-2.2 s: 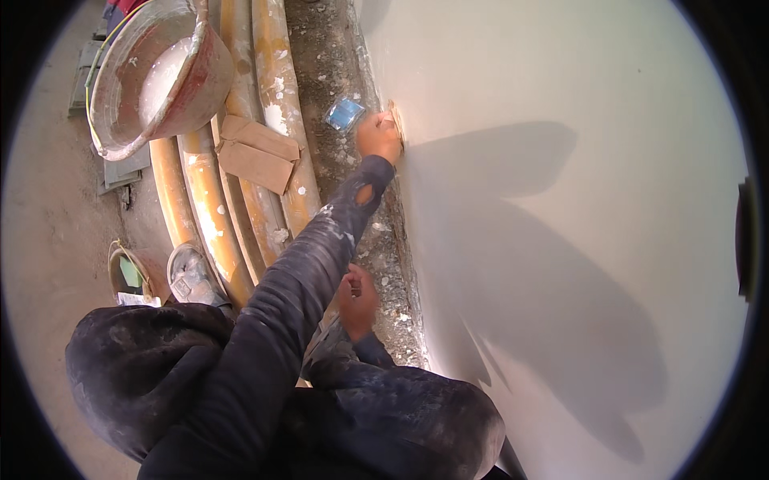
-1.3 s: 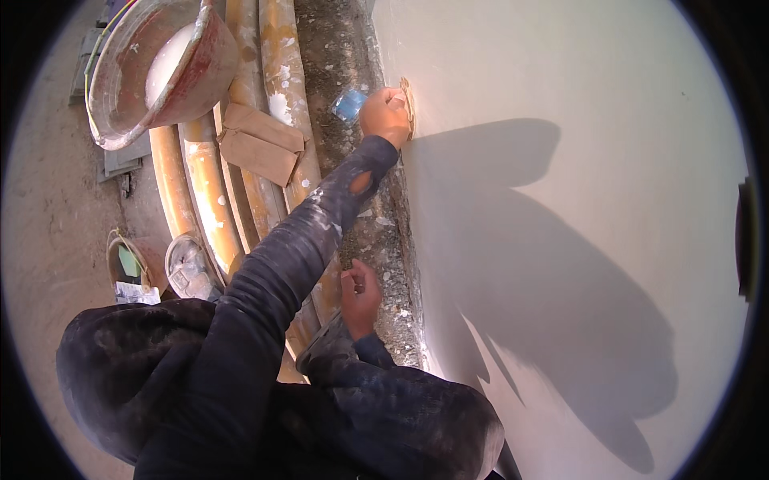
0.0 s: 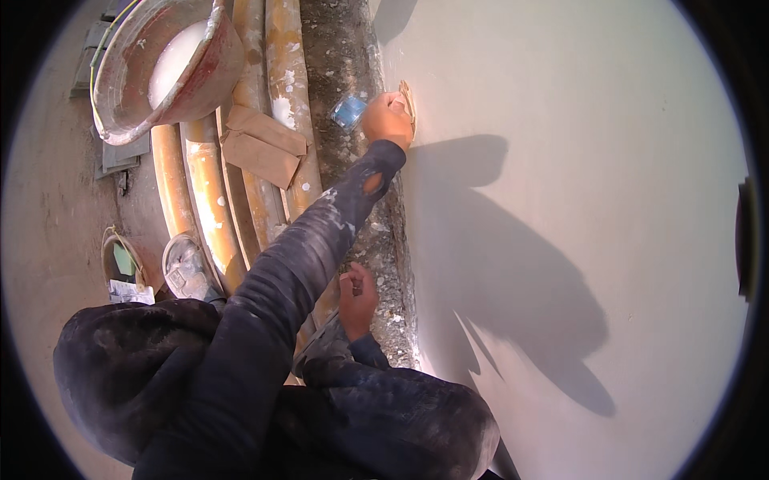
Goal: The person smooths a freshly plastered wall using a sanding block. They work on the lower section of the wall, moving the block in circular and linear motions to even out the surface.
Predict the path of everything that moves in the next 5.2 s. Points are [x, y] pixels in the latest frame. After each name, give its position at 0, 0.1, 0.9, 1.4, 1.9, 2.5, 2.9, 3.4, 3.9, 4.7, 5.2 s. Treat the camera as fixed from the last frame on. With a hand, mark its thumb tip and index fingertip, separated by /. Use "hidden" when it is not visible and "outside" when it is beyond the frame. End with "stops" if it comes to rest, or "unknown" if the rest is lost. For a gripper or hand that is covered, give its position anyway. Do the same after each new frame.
crumpled brown paper smoothing pad: [407, 106] [396, 112] [392, 187] [405, 165] [412, 203] [405, 156] [404, 168] [401, 126] [397, 107] [411, 107] [449, 98]
left hand: [402, 99]/[403, 102] [389, 111]/[389, 110] [387, 184]/[384, 180] [401, 163]/[399, 156] [404, 199]/[406, 189] [398, 150]/[401, 146] [394, 162]/[397, 156] [391, 117]/[393, 112] [388, 100]/[386, 96] [402, 99]/[398, 94] [440, 95]/[438, 82]
right hand: [346, 279]/[353, 265] [344, 277]/[350, 263] [350, 273]/[355, 262] [353, 290]/[359, 277] [353, 294]/[359, 281] [353, 296]/[359, 284] [351, 298]/[358, 286] [353, 293]/[360, 282] stops

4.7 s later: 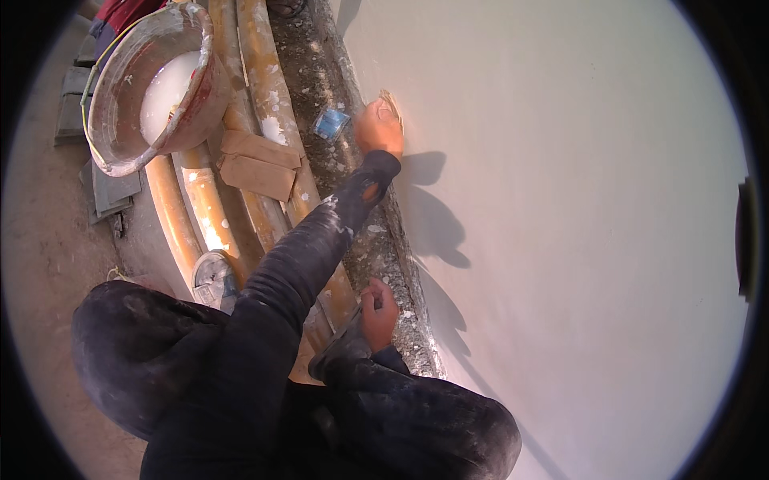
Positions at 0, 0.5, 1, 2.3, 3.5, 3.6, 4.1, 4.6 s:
crumpled brown paper smoothing pad: [392, 110] [426, 96] [403, 94] [357, 142] [357, 199] [359, 197] [340, 122] [380, 106]
left hand: [383, 104]/[378, 101] [419, 95]/[414, 83] [397, 86]/[393, 75] [339, 129]/[362, 115] [347, 178]/[367, 181] [345, 176]/[364, 182] [330, 114]/[335, 128] [368, 88]/[363, 103]
right hand: [369, 292]/[372, 281] [367, 290]/[371, 278] [365, 287]/[369, 275] [379, 187]/[370, 151] [374, 249]/[382, 227] [364, 228]/[373, 213] [331, 128]/[337, 127] [384, 120]/[375, 120]

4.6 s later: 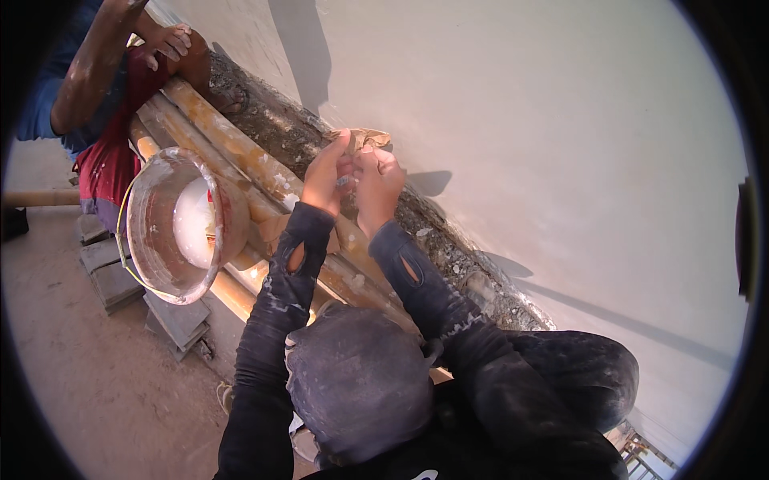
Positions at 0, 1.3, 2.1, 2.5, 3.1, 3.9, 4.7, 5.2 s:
crumpled brown paper smoothing pad: [361, 139] [369, 105] [406, 123] [390, 116] [402, 123] [412, 109] [417, 126] [388, 104]
left hand: [342, 132]/[346, 144] [363, 104]/[357, 102] [390, 120]/[383, 112] [370, 113]/[366, 107] [381, 122]/[378, 118] [391, 107]/[379, 99] [390, 122]/[388, 119] [368, 105]/[364, 101]
right hand: [370, 147]/[364, 151] [391, 217]/[384, 212] [396, 218]/[393, 213] [394, 220]/[390, 214] [401, 216]/[397, 210] [407, 218]/[402, 211] stops

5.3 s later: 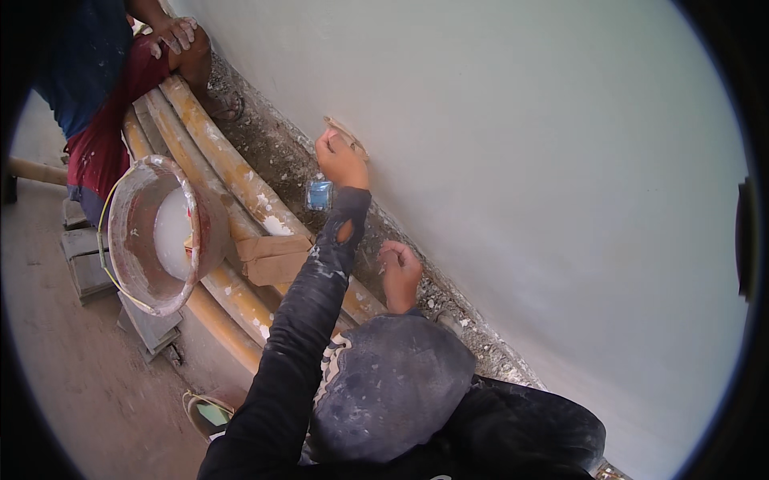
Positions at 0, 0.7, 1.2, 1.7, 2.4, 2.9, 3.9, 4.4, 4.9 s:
crumpled brown paper smoothing pad: [348, 137] [407, 161] [353, 154] [360, 166] [411, 229] [368, 231] [360, 163] [387, 164] [387, 158]
left hand: [338, 133]/[337, 133] [389, 157]/[382, 146] [344, 149]/[344, 147] [354, 161]/[350, 160] [403, 223]/[391, 207] [364, 233]/[350, 212] [214, 316]/[207, 328] [215, 313]/[211, 323] [217, 313]/[214, 323]
right hand: [388, 252]/[385, 247] [399, 256]/[396, 251] [398, 252]/[393, 247] [394, 250]/[392, 246] [397, 253]/[395, 244] [387, 231]/[378, 221] [362, 168]/[359, 169] [386, 175]/[384, 177] [390, 173]/[391, 175]

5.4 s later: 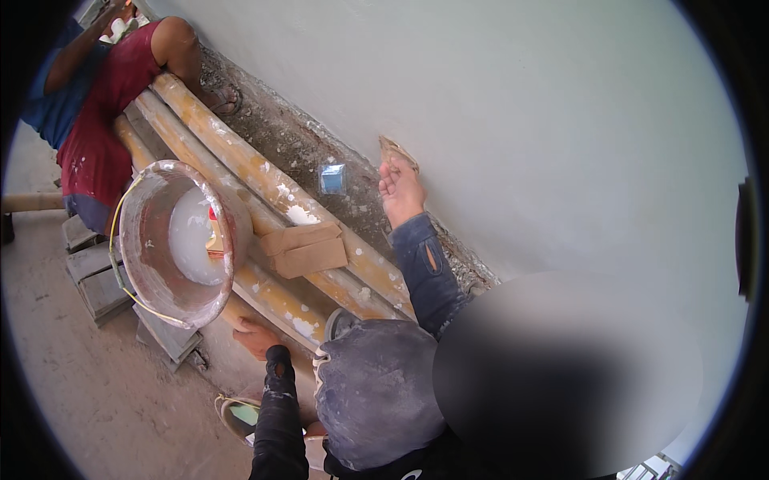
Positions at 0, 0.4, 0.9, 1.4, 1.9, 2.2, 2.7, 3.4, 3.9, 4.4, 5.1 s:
crumpled brown paper smoothing pad: [396, 152] [382, 132] [361, 193] [345, 67] [392, 122] [377, 96] [364, 94] [414, 77] [380, 87] [372, 107] [383, 157]
right hand: [395, 152]/[395, 154] [386, 138]/[386, 140] [360, 194]/[365, 192] [352, 95]/[342, 83] [411, 143]/[410, 136] [397, 130]/[391, 119] [387, 123]/[384, 115] [430, 110]/[429, 102] [394, 118]/[391, 107] [385, 136]/[385, 129] [390, 176]/[395, 173]

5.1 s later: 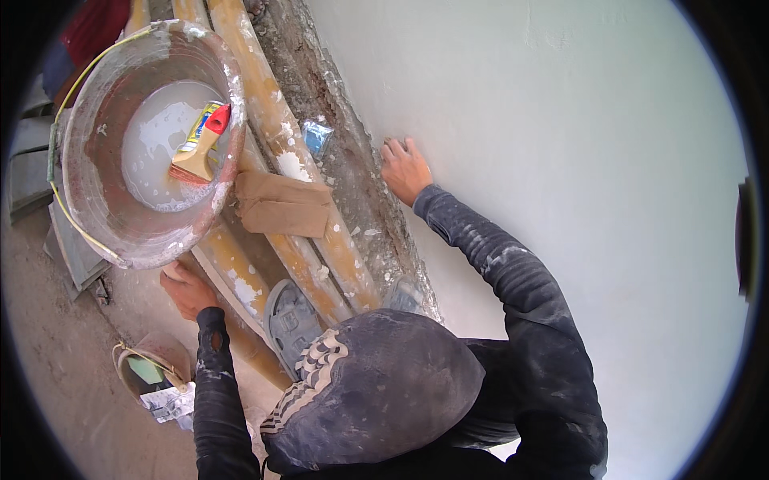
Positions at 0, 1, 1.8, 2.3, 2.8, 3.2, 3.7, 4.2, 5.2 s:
crumpled brown paper smoothing pad: [389, 143] [336, 223] [405, 218] [394, 202] [385, 162] [381, 167] [433, 138] [415, 131] [573, 192]
left hand: [173, 263]/[162, 272] [197, 302]/[182, 290] [400, 224]/[388, 204] [388, 197]/[382, 191] [383, 158]/[377, 153] [384, 160]/[377, 159] [424, 138]/[407, 132] [413, 129]/[395, 125] [553, 185]/[531, 152]
right hand: [389, 164]/[393, 163] [337, 217]/[330, 208] [403, 229]/[399, 220] [382, 249]/[380, 246] [368, 280]/[370, 273] [367, 285]/[368, 278] [365, 280]/[367, 274] stops

